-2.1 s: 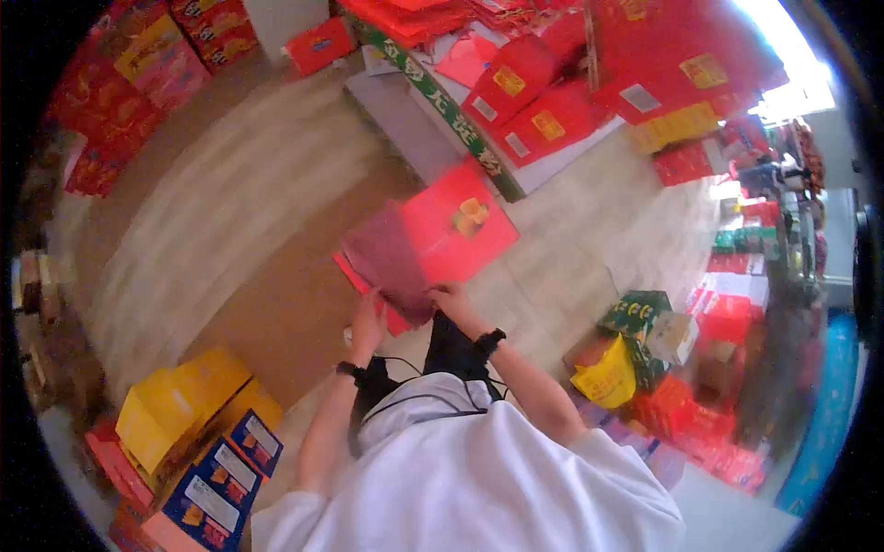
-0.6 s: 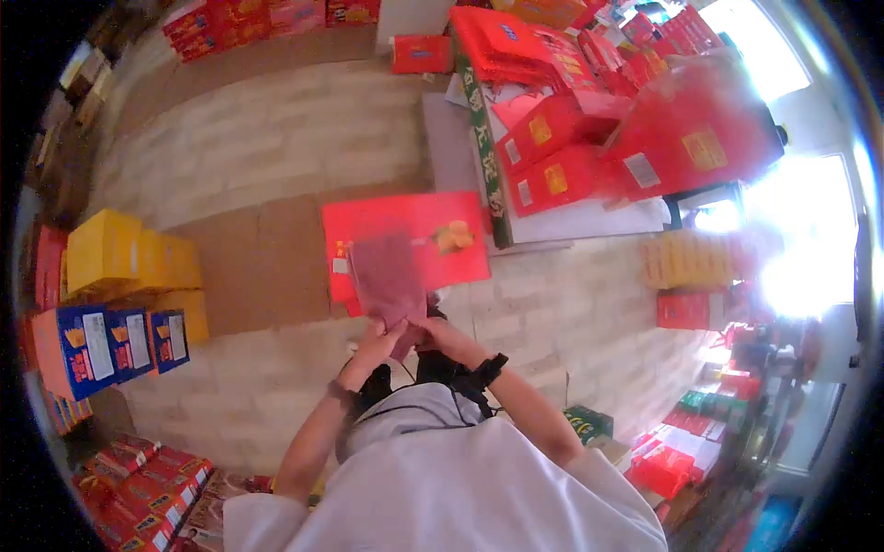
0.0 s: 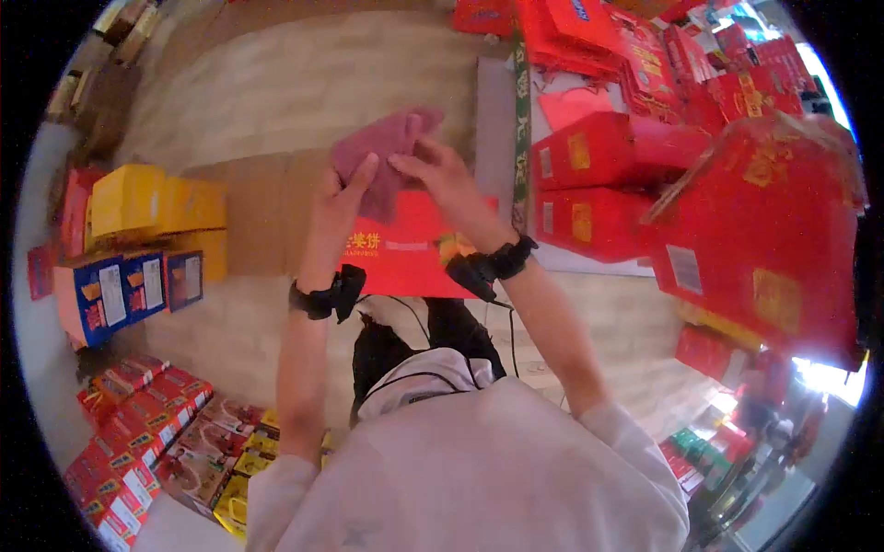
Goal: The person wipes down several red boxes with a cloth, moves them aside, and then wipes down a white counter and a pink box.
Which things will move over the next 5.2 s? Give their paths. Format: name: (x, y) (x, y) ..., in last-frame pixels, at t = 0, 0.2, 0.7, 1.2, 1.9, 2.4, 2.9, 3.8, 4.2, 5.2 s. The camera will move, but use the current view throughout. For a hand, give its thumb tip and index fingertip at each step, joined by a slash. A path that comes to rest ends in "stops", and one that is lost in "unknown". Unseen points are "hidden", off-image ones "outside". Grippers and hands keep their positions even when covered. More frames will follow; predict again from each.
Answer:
pink cleaning cloth: (380, 155) (389, 147) (407, 202) (409, 210) (406, 213) (401, 227) (403, 240) (414, 403) (413, 376) (419, 207)
left hand: (375, 154)/(379, 154) (396, 198)/(387, 198) (398, 253)/(397, 240) (398, 242)/(400, 224) (403, 254)/(407, 261) (405, 291)/(406, 290) (376, 317)/(373, 316) (405, 384)/(410, 372) (424, 382)/(422, 359) (381, 260)/(395, 254)
right hand: (398, 152)/(390, 144) (407, 185)/(403, 179) (420, 220)/(421, 210) (416, 236)/(426, 222) (405, 241)/(416, 233) (397, 267)/(407, 273) (382, 287)/(391, 298) (427, 408)/(429, 405) (416, 389)/(413, 359) (425, 217)/(427, 205)

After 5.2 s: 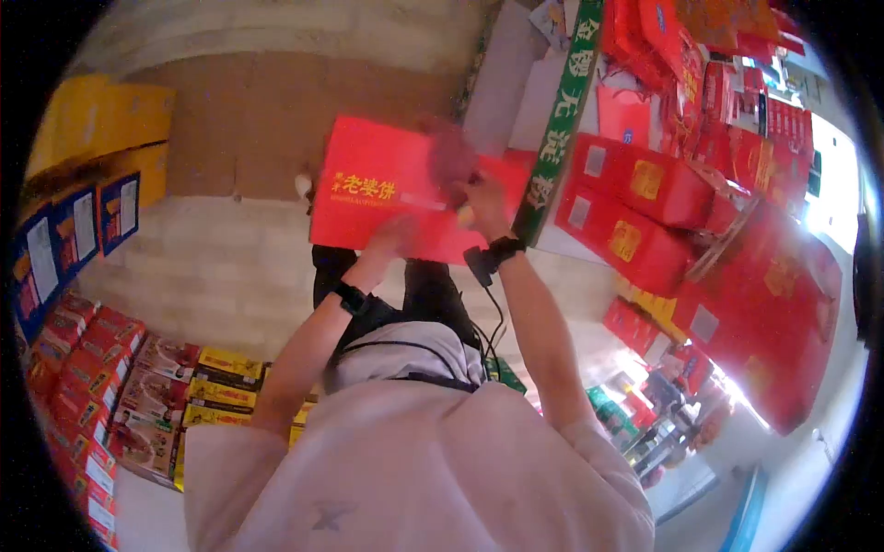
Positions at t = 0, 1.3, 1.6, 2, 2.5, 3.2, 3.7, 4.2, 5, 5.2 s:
pink cleaning cloth: (450, 163) (439, 171) (432, 187) (432, 206) (406, 327) (440, 238) (455, 150) (446, 161) (433, 172) (435, 182)
left hand: (403, 221)/(412, 211) (417, 200)/(422, 200) (425, 245)/(426, 252) (425, 295)/(425, 295) (395, 381)/(394, 368) (425, 269)/(424, 250) (426, 236)/(416, 219) (425, 214)/(425, 195) (420, 215)/(419, 212) (433, 242)/(428, 237)
right hand: (457, 177)/(459, 162) (462, 192)/(457, 192) (435, 229)/(439, 239) (427, 255)/(428, 260) (387, 373)/(388, 367) (439, 294)/(428, 238) (447, 153)/(449, 138) (442, 175)/(438, 161) (446, 205)/(449, 190) (435, 235)/(442, 224)

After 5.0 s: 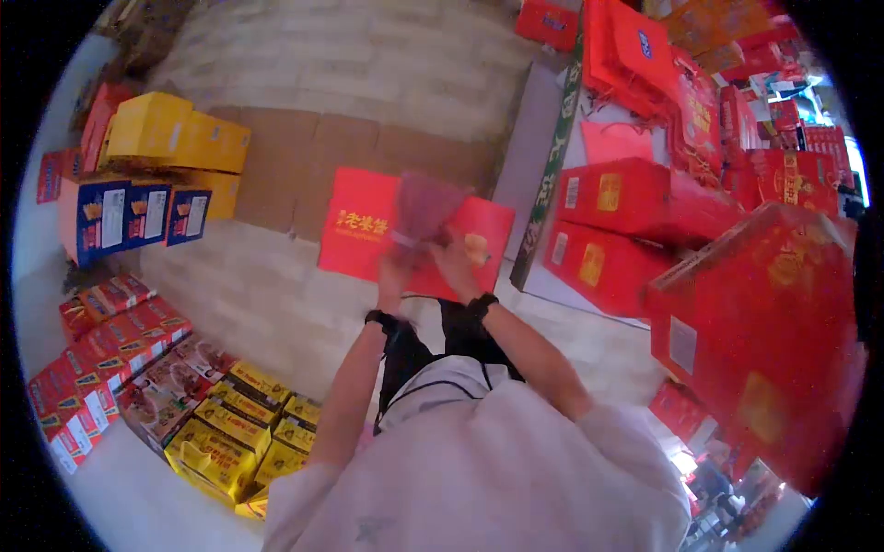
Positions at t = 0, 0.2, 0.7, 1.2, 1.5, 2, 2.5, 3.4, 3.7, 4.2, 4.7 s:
pink cleaning cloth: (423, 214) (420, 221) (371, 330) (328, 295) (406, 136) (423, 206) (419, 203) (409, 240) (381, 329) (316, 281) (418, 212)
left hand: (412, 253)/(413, 251) (412, 274)/(411, 270) (356, 383)/(358, 381) (354, 315)/(354, 299) (392, 227)/(395, 220) (403, 244)/(412, 242) (405, 245)/(412, 236) (416, 323)/(408, 318) (372, 390)/(370, 379) (338, 319)/(336, 302) (418, 254)/(419, 244)
right hand: (428, 242)/(435, 230) (419, 270)/(430, 262) (355, 359)/(356, 357) (310, 309)/(307, 288) (395, 192)/(401, 175) (434, 197)/(442, 187) (426, 232)/(428, 221) (404, 286)/(405, 283) (371, 357)/(374, 351) (296, 291)/(310, 276) (425, 214)/(426, 213)

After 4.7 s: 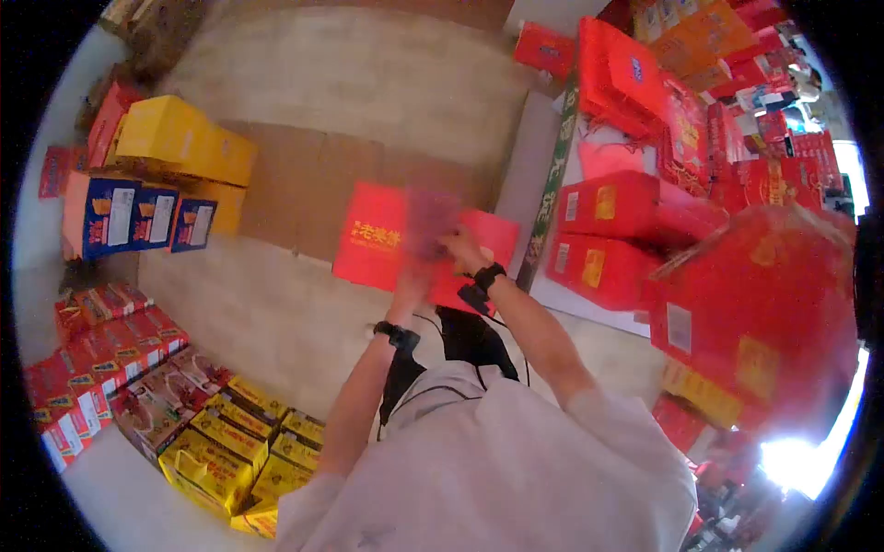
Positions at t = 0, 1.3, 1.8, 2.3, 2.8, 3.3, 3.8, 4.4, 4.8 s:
pink cleaning cloth: (430, 225) (434, 226) (428, 250) (360, 378) (349, 304) (446, 224) (421, 214) (422, 212) (423, 222)
left hand: (431, 263)/(430, 255) (420, 256)/(416, 247) (420, 308)/(418, 307) (357, 407)/(361, 398) (348, 306)/(350, 296) (416, 254)/(420, 247) (415, 254)/(422, 244) (403, 288)/(407, 272) (421, 267)/(412, 245)
right hand: (436, 228)/(436, 227) (445, 253)/(436, 246) (428, 292)/(436, 286) (359, 391)/(357, 385) (361, 330)/(365, 315) (456, 207)/(465, 202) (418, 242)/(431, 233) (412, 240)/(422, 233) (433, 271)/(440, 244)

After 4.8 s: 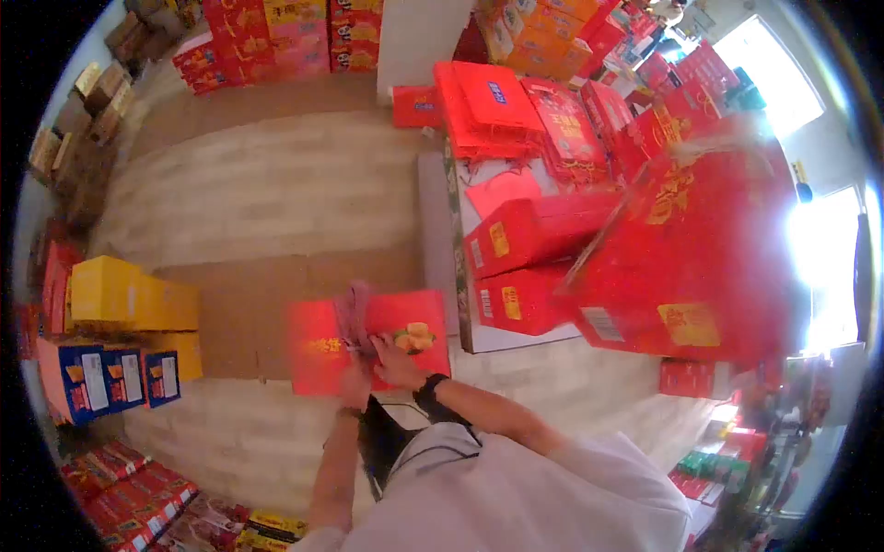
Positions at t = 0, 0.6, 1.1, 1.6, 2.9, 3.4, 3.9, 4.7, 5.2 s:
pink cleaning cloth: (354, 320) (364, 345) (480, 468) (599, 393) (577, 317) (544, 339) (656, 296) (602, 312) (503, 344)
left hand: (368, 360)/(353, 344) (395, 394)/(374, 385) (480, 483)/(478, 471) (567, 418)/(563, 408) (603, 336)/(594, 317) (563, 339)/(548, 324) (665, 320)/(662, 300) (631, 346)/(621, 327) (561, 355)/(524, 346)
right hand: (379, 360)/(376, 334) (412, 318)/(403, 295) (492, 466)/(476, 455) (601, 382)/(596, 379) (572, 350)/(569, 339) (545, 350)/(538, 337) (653, 318)/(652, 313) (586, 356)/(584, 342) (506, 379)/(497, 367)

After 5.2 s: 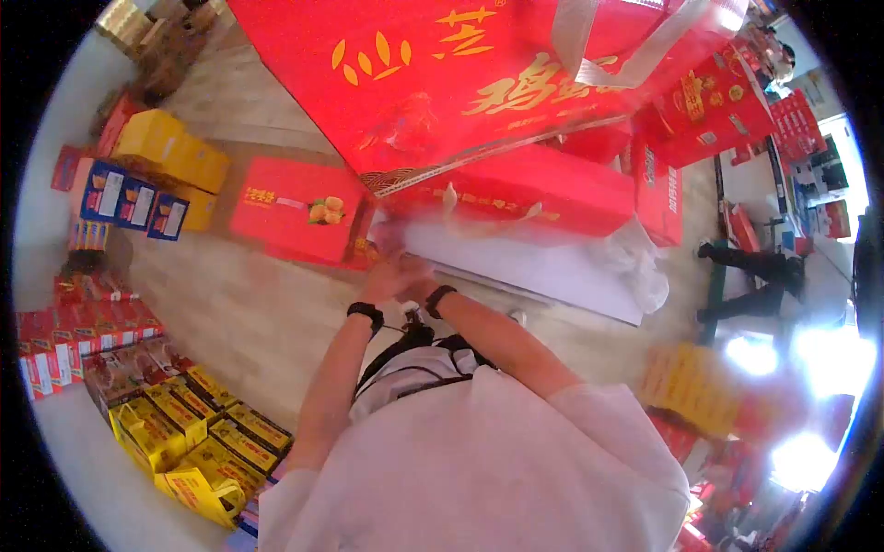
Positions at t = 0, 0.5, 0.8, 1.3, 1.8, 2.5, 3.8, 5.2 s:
pink cleaning cloth: (388, 237) (479, 258) (563, 278) (634, 307) (531, 258) (374, 228) (363, 218) (170, 343)
left hand: (432, 267)/(408, 248) (511, 312)/(497, 280) (582, 330)/(579, 296) (641, 339)/(633, 323) (548, 290)/(534, 280) (401, 248)/(384, 229) (375, 238)/(369, 226) (156, 333)/(162, 335)
right hand: (388, 284)/(388, 270) (480, 316)/(482, 298) (540, 326)/(544, 312) (603, 331)/(607, 321) (504, 316)/(506, 293) (391, 270)/(391, 259) (359, 272)/(364, 253) (178, 342)/(179, 336)

